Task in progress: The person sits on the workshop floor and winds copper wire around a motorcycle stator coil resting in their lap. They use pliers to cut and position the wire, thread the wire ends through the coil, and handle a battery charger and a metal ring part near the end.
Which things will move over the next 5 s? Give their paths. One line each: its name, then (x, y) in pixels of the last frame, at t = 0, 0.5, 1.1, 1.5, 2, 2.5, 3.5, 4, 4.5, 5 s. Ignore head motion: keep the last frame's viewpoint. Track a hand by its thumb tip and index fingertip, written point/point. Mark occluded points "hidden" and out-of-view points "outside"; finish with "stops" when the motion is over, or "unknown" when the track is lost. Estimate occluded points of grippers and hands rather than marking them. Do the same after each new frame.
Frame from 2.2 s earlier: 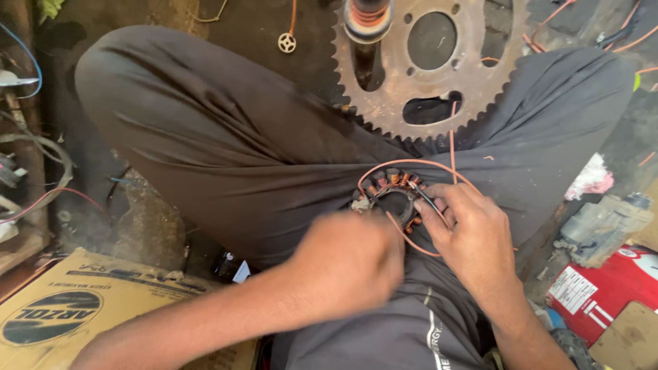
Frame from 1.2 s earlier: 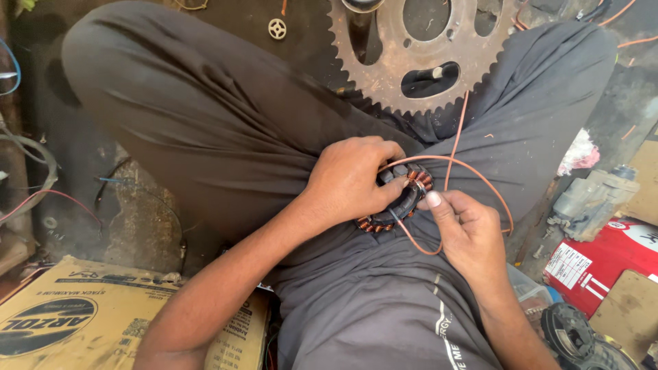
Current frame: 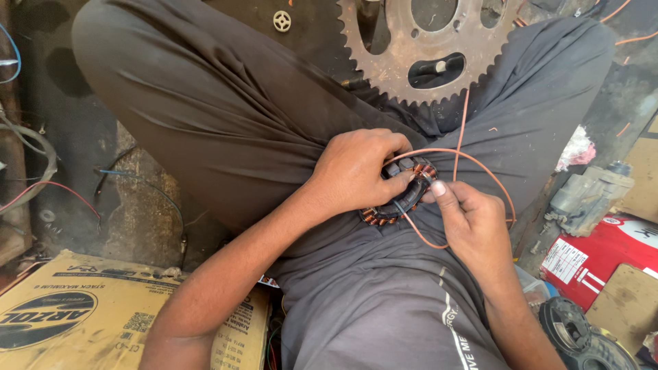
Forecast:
pinkish wire with black sleeve: (452, 198) (456, 201) (455, 198) (454, 195) (447, 192) (449, 189) (458, 197) (458, 196) (449, 189) (441, 185)
left hand: (409, 178)/(403, 158) (410, 179)/(405, 159) (409, 182)/(405, 161) (409, 185)/(404, 162) (414, 171)/(432, 142) (409, 173)/(419, 162) (411, 174)/(419, 171) (409, 180)/(419, 166) (404, 171)/(408, 163) (401, 167)/(412, 155)
right hand: (437, 186)/(430, 194) (439, 189)/(445, 192) (433, 186)/(429, 183) (438, 187)/(436, 180) (436, 192)/(440, 188) (433, 178)/(427, 179) (442, 192)/(447, 188) (440, 193)/(446, 190) (435, 189)/(443, 173) (422, 181)/(428, 171)

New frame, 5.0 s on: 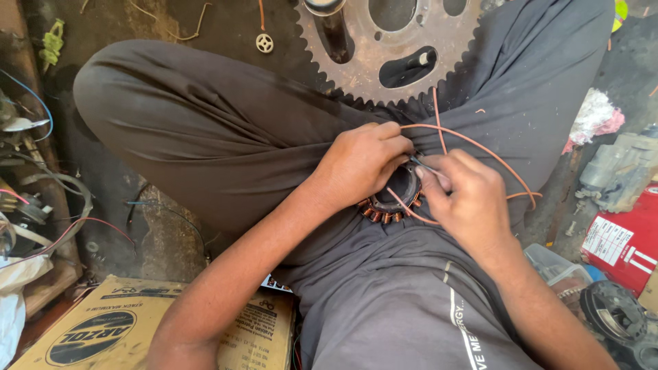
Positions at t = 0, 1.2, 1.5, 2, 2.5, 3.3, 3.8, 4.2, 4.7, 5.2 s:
pinkish wire with black sleeve: (439, 175) (509, 178) (519, 191) (508, 193) (511, 196) (501, 200) (437, 173) (506, 204) (448, 174) (448, 167)
right hand: (419, 174)/(424, 163) (418, 176)/(414, 154) (413, 158)/(414, 162) (419, 170)/(417, 158) (418, 169)/(418, 162) (409, 160)/(417, 155) (413, 168)/(415, 156) (412, 169)/(414, 154) (433, 173)/(440, 166) (434, 164)/(440, 163)

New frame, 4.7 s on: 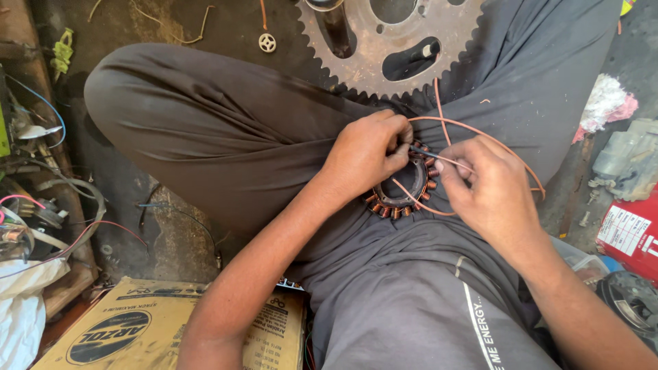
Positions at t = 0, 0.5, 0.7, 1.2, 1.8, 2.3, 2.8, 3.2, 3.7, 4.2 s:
pinkish wire with black sleeve: (454, 163) (455, 157) (451, 160) (509, 190) (519, 189) (434, 155) (525, 196) (519, 196) (451, 163) (455, 165)
left hand: (403, 153)/(404, 139) (406, 156)/(412, 144) (403, 152)/(409, 142) (406, 149)/(408, 143) (406, 149)/(407, 141) (408, 154)/(402, 146) (411, 158)/(410, 145) (410, 161)/(411, 147) (417, 160)/(410, 143) (406, 155)/(406, 143)
right hand: (440, 164)/(446, 156) (440, 154)/(447, 153) (432, 164)/(439, 142) (414, 156)/(420, 151) (423, 158)/(429, 151) (429, 148)/(421, 160) (426, 147)/(425, 162) (424, 149)/(427, 164) (425, 158)/(424, 156) (431, 158)/(431, 151)

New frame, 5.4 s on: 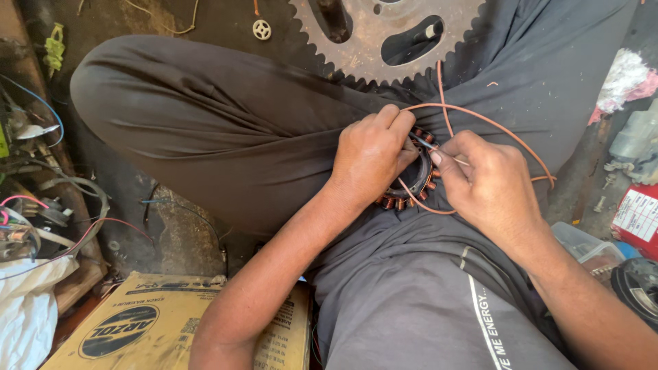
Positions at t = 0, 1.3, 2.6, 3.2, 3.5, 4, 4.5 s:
pinkish wire with black sleeve: (459, 161) (459, 153) (457, 155) (465, 136) (457, 151) (456, 161) (452, 168)
left hand: (411, 151)/(406, 129) (407, 138)/(407, 123) (400, 144)/(403, 132) (402, 148)/(406, 134) (404, 141)/(404, 131) stops
right hand: (436, 155)/(445, 155) (443, 155)/(447, 148) (448, 157)/(446, 150) (451, 139)/(453, 130) (448, 155)/(448, 148) (442, 164)/(448, 160) (438, 166)/(445, 166)

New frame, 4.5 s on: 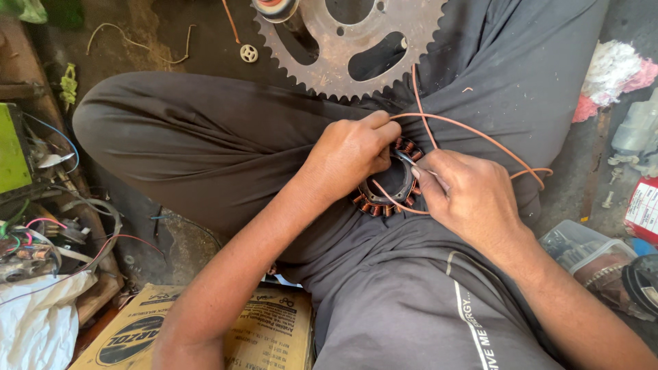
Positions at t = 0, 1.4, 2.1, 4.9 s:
pinkish wire with black sleeve: (432, 174) (439, 172) (448, 169) (468, 172)
right hand: (419, 172)/(426, 171) (423, 172)/(426, 168) (431, 169)/(434, 164) outside

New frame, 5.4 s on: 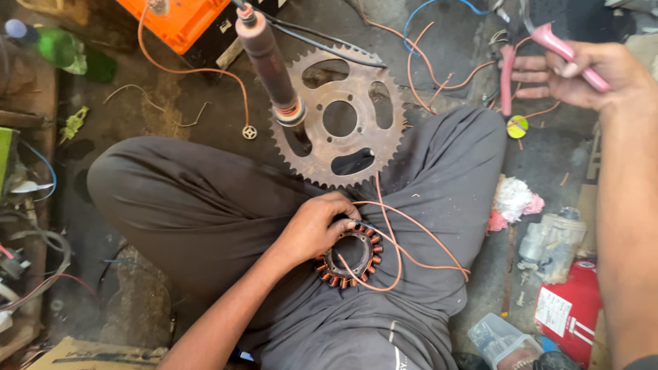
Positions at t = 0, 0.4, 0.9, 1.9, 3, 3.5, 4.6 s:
copper-wound stator coil: (349, 253) (350, 254) (355, 257) (358, 264) (352, 260) stops
pink-handled pliers: (524, 43) (526, 70) (573, 94) (423, 231) (400, 255) (401, 252) (408, 241)
left hand: (352, 227)/(354, 217) (353, 225)/(354, 216) (361, 229)/(363, 222) stops
right hand: (562, 70)/(547, 60) (576, 92)/(514, 81) (568, 150)/(563, 131) (458, 258)/(433, 230) (423, 286)/(403, 256) (429, 280)/(409, 254) (445, 265)/(418, 241)

